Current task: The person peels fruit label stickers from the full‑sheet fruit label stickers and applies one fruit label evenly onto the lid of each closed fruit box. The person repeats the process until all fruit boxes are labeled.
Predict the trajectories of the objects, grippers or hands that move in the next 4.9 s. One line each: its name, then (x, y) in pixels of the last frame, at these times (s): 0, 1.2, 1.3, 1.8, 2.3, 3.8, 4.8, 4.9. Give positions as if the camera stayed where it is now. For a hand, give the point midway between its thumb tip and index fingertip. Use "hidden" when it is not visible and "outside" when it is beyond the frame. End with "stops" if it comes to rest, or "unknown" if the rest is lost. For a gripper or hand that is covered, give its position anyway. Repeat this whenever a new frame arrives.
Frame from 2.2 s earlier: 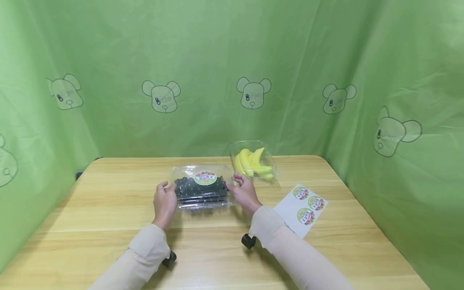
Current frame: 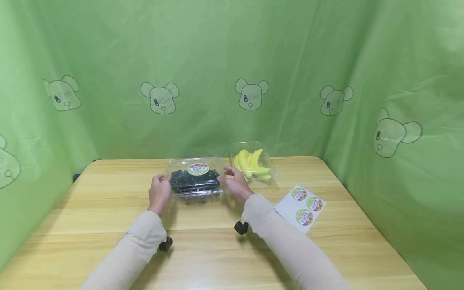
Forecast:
clear box of dark grapes: (195, 180) (193, 172) (193, 172) (192, 172) (192, 171) (193, 168) stops
left hand: (178, 172) (171, 171) (172, 171) (175, 167) (177, 166) (180, 160) stops

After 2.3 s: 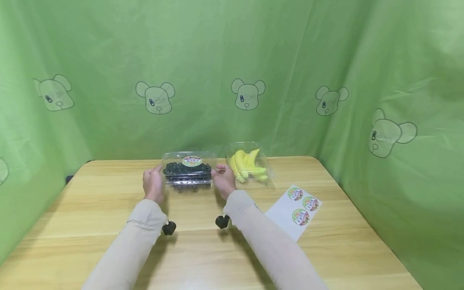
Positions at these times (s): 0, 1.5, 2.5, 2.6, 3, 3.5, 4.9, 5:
left hand: (173, 166) (176, 160) (178, 161) (178, 161) (181, 160) (181, 160) (191, 152) (195, 151)
right hand: (226, 168) (227, 168) (226, 167) (225, 168) (225, 167) (225, 167) (251, 157) (258, 157)

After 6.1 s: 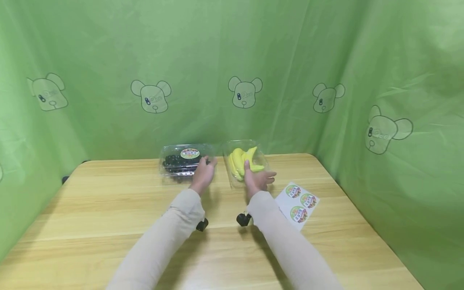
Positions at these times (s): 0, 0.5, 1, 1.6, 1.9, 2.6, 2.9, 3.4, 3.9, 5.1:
clear box of bananas: (246, 163) (248, 164) (250, 167) (252, 169) (252, 171) stops
left hand: (223, 156) (225, 158) (227, 160) (232, 162) (234, 163) (240, 167) stops
right hand: (273, 166) (276, 167) (285, 169) (288, 167) (290, 166) stops

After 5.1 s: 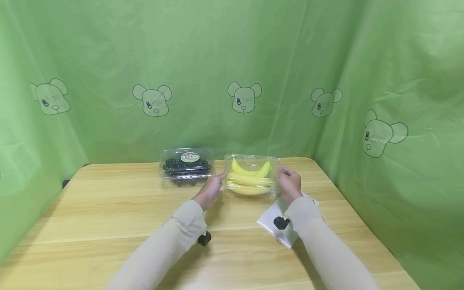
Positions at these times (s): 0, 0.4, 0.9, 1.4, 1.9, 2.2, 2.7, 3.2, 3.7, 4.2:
clear box of bananas: (251, 176) (249, 178) (246, 180) (241, 182) (238, 186) (234, 189) (226, 192) (220, 195) (217, 196) (217, 199)
left hand: (238, 171) (235, 173) (229, 176) (222, 179) (217, 185) (212, 189) (201, 193) (195, 197) (191, 199) (192, 203)
right hand: (291, 167) (290, 168) (287, 169) (283, 171) (281, 176) (277, 178) (269, 180) (263, 181) (259, 182) (259, 185)

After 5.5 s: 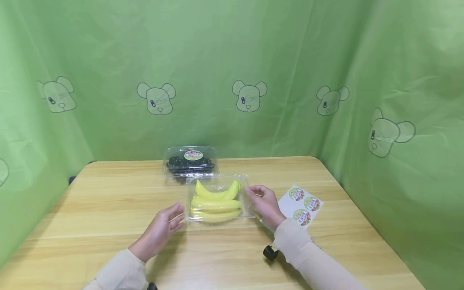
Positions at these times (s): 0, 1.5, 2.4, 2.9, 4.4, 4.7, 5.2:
right hand: (258, 187) (270, 190) (292, 199) (303, 207) (307, 218) (306, 216) (303, 213)

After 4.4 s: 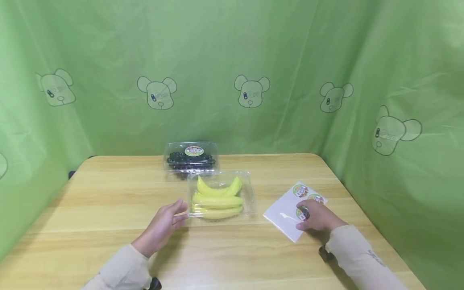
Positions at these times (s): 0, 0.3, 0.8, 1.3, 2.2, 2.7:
left hand: (196, 201) (197, 198) (206, 192) (240, 197) (287, 206) (290, 209)

